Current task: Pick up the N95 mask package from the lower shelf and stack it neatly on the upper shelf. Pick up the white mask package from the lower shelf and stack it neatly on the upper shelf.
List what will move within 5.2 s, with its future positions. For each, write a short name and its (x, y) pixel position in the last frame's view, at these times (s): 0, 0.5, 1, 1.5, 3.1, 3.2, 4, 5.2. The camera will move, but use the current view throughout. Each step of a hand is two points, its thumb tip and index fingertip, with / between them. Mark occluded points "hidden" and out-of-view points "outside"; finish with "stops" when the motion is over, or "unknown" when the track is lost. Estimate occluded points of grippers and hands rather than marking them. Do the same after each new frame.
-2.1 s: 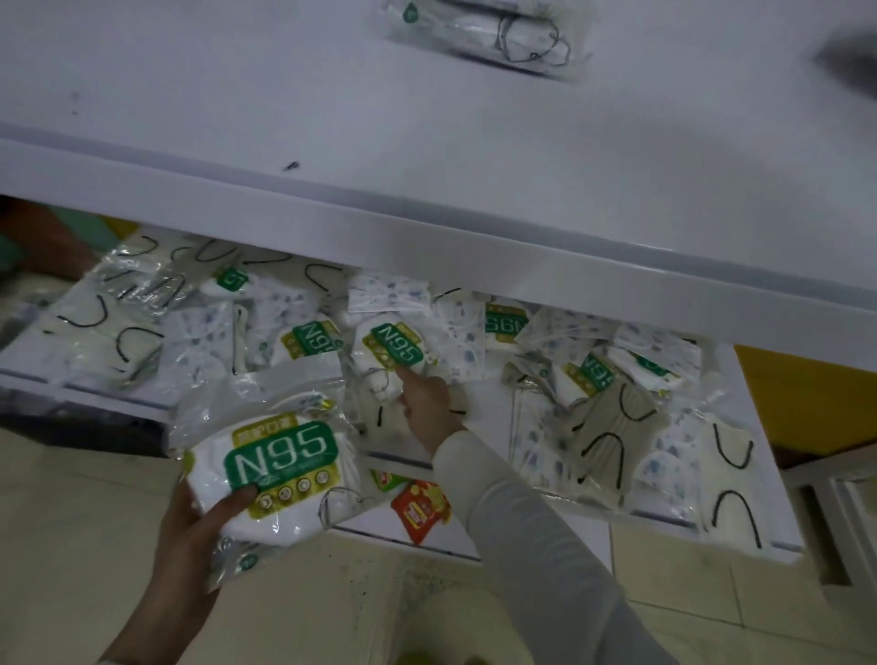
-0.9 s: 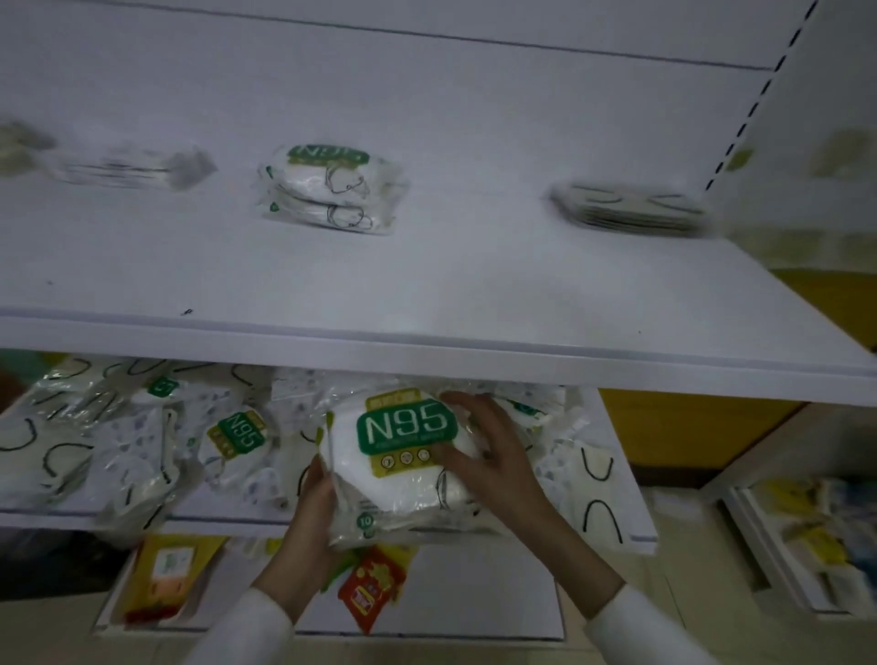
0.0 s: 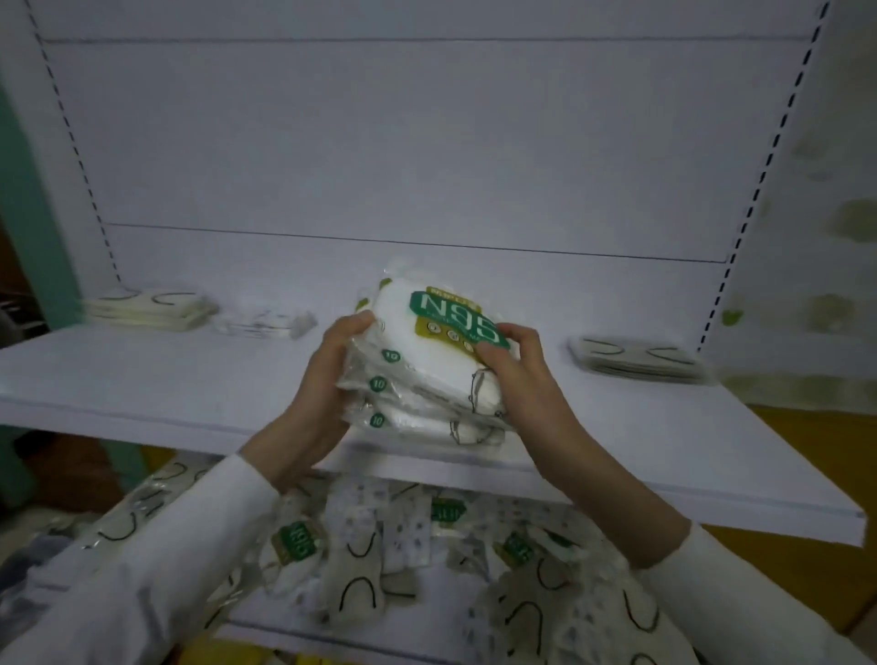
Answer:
bunch of N95 mask packages: (418, 415) (379, 297) (387, 309) (387, 312) (401, 313) stops
N95 mask package: (432, 343) (393, 265) (398, 284) (399, 288) (405, 291) stops
gray mask package with black loops: (533, 604) (533, 604) (533, 604) (533, 604) (533, 604) (533, 604) (529, 600) outside
left hand: (376, 321)/(395, 325) (362, 246)/(371, 256) (371, 275)/(380, 280) (369, 285)/(379, 270) (568, 581)/(583, 576) (528, 602)/(543, 600) (448, 647)/(461, 646) outside
right hand: (480, 337)/(484, 324) (418, 255)/(432, 256) (408, 269)/(427, 274) (404, 272)/(415, 268) (658, 605)/(639, 602) (640, 631)/(622, 628) (543, 600)/(540, 599) (468, 616)/(464, 588)

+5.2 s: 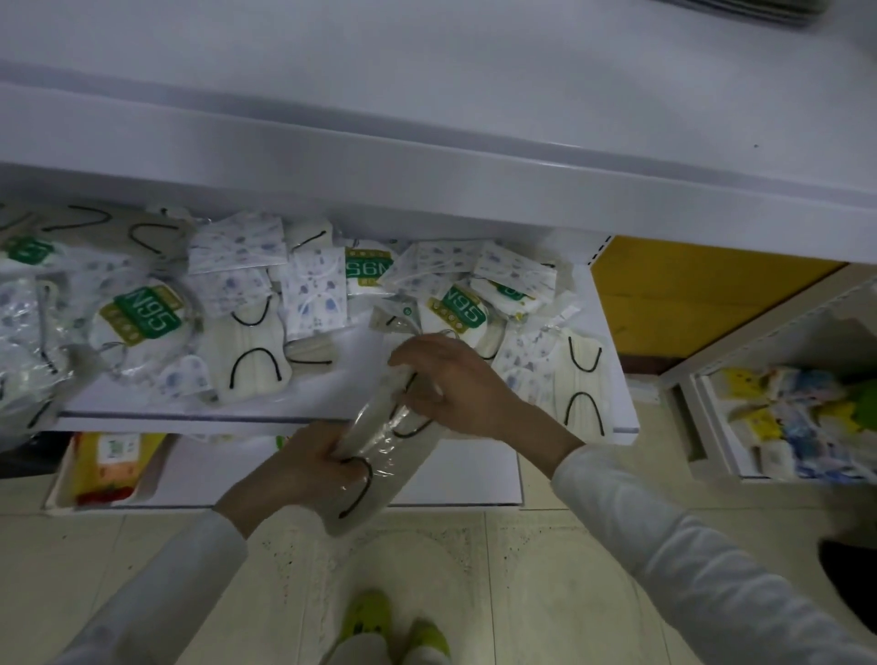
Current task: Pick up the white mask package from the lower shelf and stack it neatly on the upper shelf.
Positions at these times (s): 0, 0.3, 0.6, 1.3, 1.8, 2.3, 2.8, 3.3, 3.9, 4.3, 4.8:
gray mask package with black loops: (384, 446) (247, 430) (171, 417) (227, 389) (300, 362) (380, 366) (409, 391) (406, 432) (502, 428) hidden outside
gray mask package with black loops: (311, 357) (311, 357) (303, 351) (346, 365) (486, 362) (460, 402) (456, 441) (468, 349) (520, 406) hidden outside
left hand: (370, 468)/(349, 466) (252, 462)/(242, 456) (182, 443)/(174, 428) (233, 420)/(229, 394) (289, 390)/(298, 378) (378, 380)/(406, 384) (420, 427)/(425, 387) (382, 367)/(396, 359) (464, 438)/(497, 378) unknown
right hand: (402, 394)/(395, 363) (372, 365)/(358, 363) (298, 357)/(339, 343) (392, 338)/(402, 335) (512, 309)/(514, 288) (490, 340)/(518, 253) (439, 409)/(406, 379) (499, 340)/(510, 329) (579, 364)/(629, 317) unknown

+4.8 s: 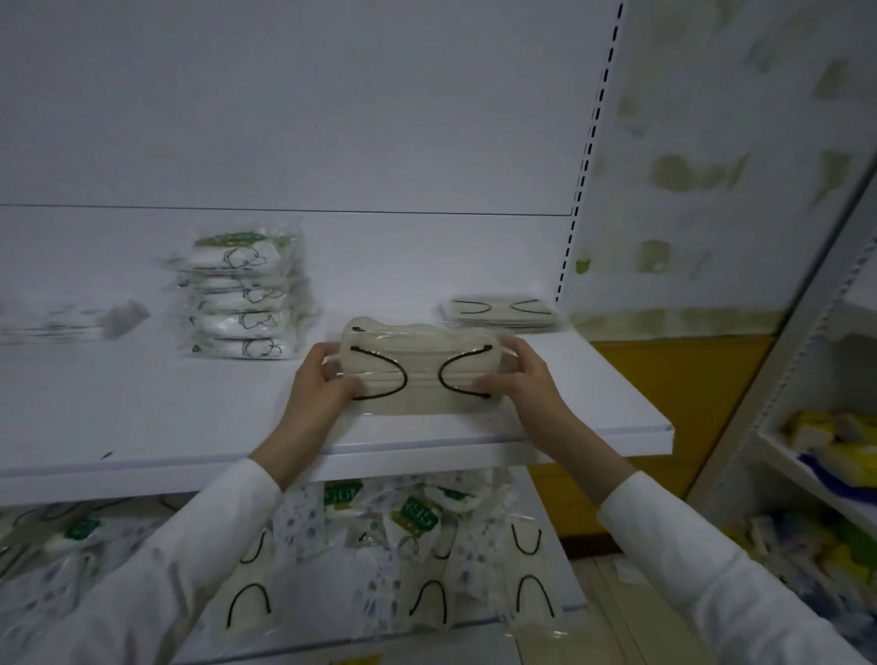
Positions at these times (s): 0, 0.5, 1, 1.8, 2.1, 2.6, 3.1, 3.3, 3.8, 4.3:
gray mask package with black loops: (418, 362) (422, 373) (503, 290) (497, 308) (497, 308) (497, 308) hidden hidden hidden hidden
gray mask package with black loops: (419, 373) (422, 370) (504, 285) (500, 302) stops
white mask package with black loops: (530, 569) (530, 569) (530, 569) (530, 569) (530, 569) (530, 569) (530, 569) (528, 567) (556, 551) (442, 602)
left hand: (362, 385)/(357, 352) (340, 381)/(339, 405) (448, 293)/(444, 287) (451, 293)/(446, 292) (452, 325)/(447, 315) (426, 538)/(428, 539) outside outside outside (453, 610)/(444, 598)
right hand: (474, 384)/(485, 342) (503, 376)/(501, 388) (558, 292)/(561, 288) (549, 291)/(543, 274) (550, 319)/(540, 294) (562, 542)/(540, 528) (572, 591)/(567, 589) (552, 590)/(570, 595) (580, 576)/(577, 584) (473, 628)/(476, 635)

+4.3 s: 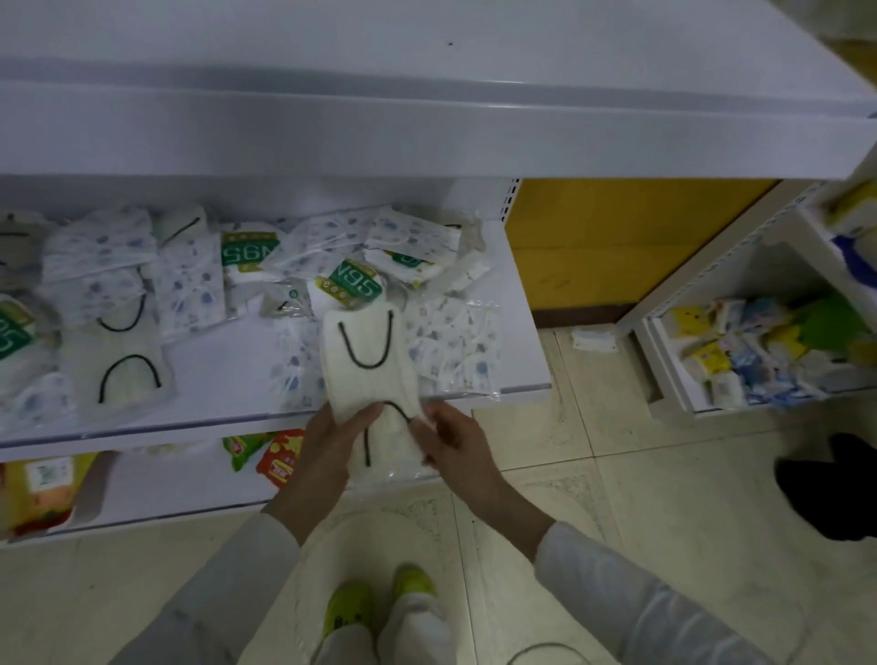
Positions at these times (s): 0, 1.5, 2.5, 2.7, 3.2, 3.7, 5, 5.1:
white mask package with black loops: (373, 391) (260, 337) outside outside outside outside hidden hidden
white mask package with black loops: hidden (336, 366) outside outside outside outside hidden hidden
left hand: (385, 402)/(376, 386) (229, 386)/(249, 324) unknown
right hand: (411, 420)/(413, 428) (426, 356)/(449, 360) unknown

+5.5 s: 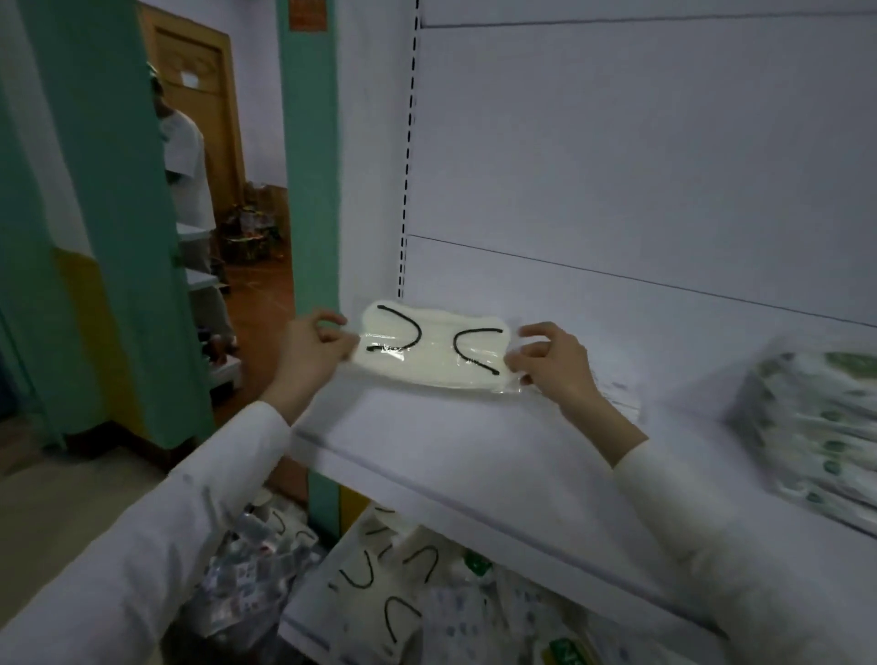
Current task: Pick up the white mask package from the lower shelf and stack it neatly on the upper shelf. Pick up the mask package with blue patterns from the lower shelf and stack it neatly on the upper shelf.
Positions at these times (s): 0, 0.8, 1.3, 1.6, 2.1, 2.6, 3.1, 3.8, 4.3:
white mask package with black loops: (436, 350) (441, 324) stops
white mask package with black loops: (436, 346) (442, 318) stops
blue-patterned mask package: (455, 624) (455, 624) (455, 624) (455, 624) (455, 624) (447, 624) (437, 605) (399, 628) (424, 639)
blue-patterned mask package: hidden hidden (504, 593) (504, 593) (504, 593) (504, 593) (504, 593) (510, 592) (445, 630)
left hand: (353, 341)/(347, 322) (396, 300)/(399, 302) (362, 303)/(371, 298) (363, 436)/(373, 426) (340, 655)/(352, 649) (348, 660)/(358, 659) (394, 624)/(393, 609) (385, 635)/(398, 613) (421, 640)/(428, 609)
right hand: (508, 361)/(518, 337) (496, 334)/(495, 336) (475, 343)/(480, 323) (464, 470)/(455, 441) outside (452, 658)/(481, 638) (443, 619)/(444, 615) (513, 611)/(523, 609) (470, 644)/(469, 624)

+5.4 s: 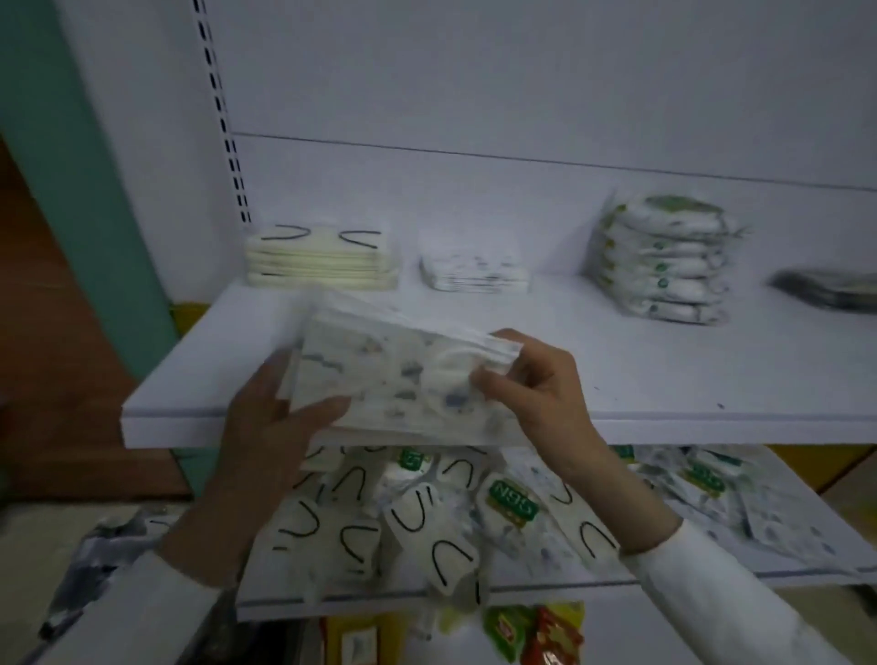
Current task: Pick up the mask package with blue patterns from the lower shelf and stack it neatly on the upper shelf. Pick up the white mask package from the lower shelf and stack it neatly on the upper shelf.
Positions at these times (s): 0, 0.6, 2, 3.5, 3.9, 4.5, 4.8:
blue-patterned mask package: (397, 384) (395, 327) (481, 258) (458, 289) hidden hidden hidden
blue-patterned mask package: (408, 367) (396, 322) (484, 249) (452, 293) hidden hidden hidden
white mask package with black loops: (326, 535) (326, 535) (326, 535) (326, 535) (326, 535) (316, 551) (315, 540)
left hand: (359, 396)/(334, 362) (338, 334)/(345, 309) (430, 249)/(442, 258) (277, 508)/(293, 509) (288, 625)/(299, 630) (309, 617)/(318, 600) (314, 609)/(318, 592)
right hand: (467, 374)/(470, 371) (435, 344)/(439, 299) (530, 255)/(521, 254) (472, 535)/(454, 517) (405, 546)/(397, 544) (342, 566)/(353, 527) (346, 555)/(351, 535)

